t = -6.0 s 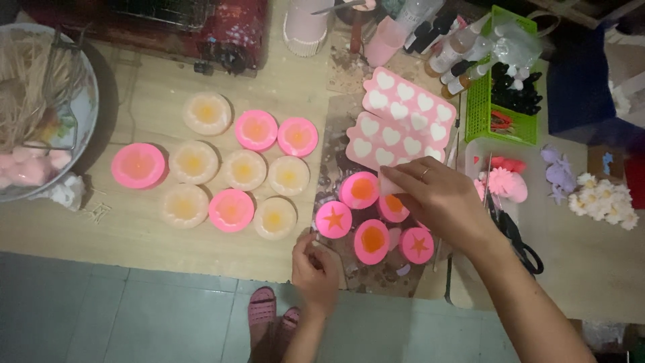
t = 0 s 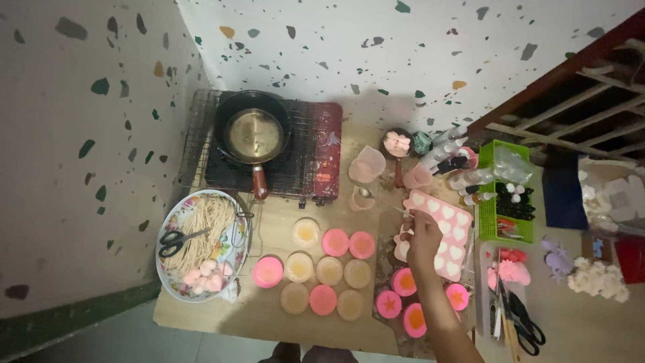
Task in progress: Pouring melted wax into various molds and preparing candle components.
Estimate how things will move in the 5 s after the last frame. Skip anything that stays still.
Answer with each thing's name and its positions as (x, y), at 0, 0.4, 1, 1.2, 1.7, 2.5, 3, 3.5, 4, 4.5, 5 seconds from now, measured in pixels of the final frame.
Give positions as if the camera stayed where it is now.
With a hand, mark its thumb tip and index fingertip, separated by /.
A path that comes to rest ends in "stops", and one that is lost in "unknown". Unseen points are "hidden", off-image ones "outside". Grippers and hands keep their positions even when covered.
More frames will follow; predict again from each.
small translucent pouring cup: (362, 199) (362, 199) (362, 199) (364, 202) (369, 200) (472, 316) (438, 295) (433, 287) (431, 288) (427, 289) (426, 284)
thin metal stirring spoon: (377, 200) (369, 206) (370, 199) (380, 203) (382, 170) (392, 177) stops
right hand: (419, 212)/(410, 211) (373, 215)/(374, 210) (380, 218)/(377, 208) (402, 213)/(399, 207) (399, 193)/(411, 177) (459, 325)/(470, 301) (434, 303)/(435, 284) (432, 296)/(429, 275) (432, 296)/(424, 278) stops

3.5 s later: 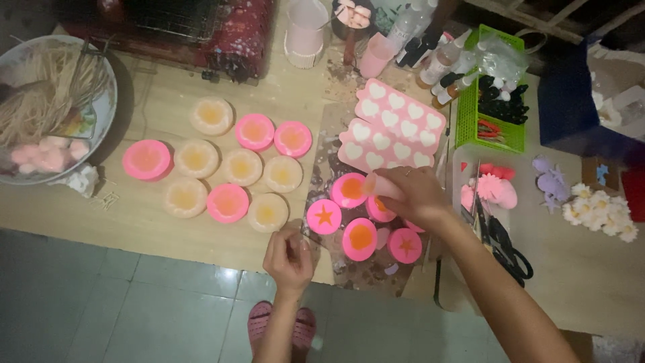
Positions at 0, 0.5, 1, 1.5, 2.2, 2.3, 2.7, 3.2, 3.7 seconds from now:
small translucent pouring cup: (383, 187) (380, 187) (373, 185) (373, 181) (379, 189) (379, 179) (317, 74) (294, 80) (294, 80)
thin metal stirring spoon: (329, 22) (329, 22) (329, 22) (329, 22) hidden hidden hidden (303, 10) hidden
right hand: (382, 202)/(379, 171) (380, 201)/(370, 175) (373, 197)/(360, 174) (378, 193)/(363, 173) (377, 205)/(376, 168) (374, 194)/(382, 157) (302, 91)/(325, 64) (321, 16)/(331, 20) outside

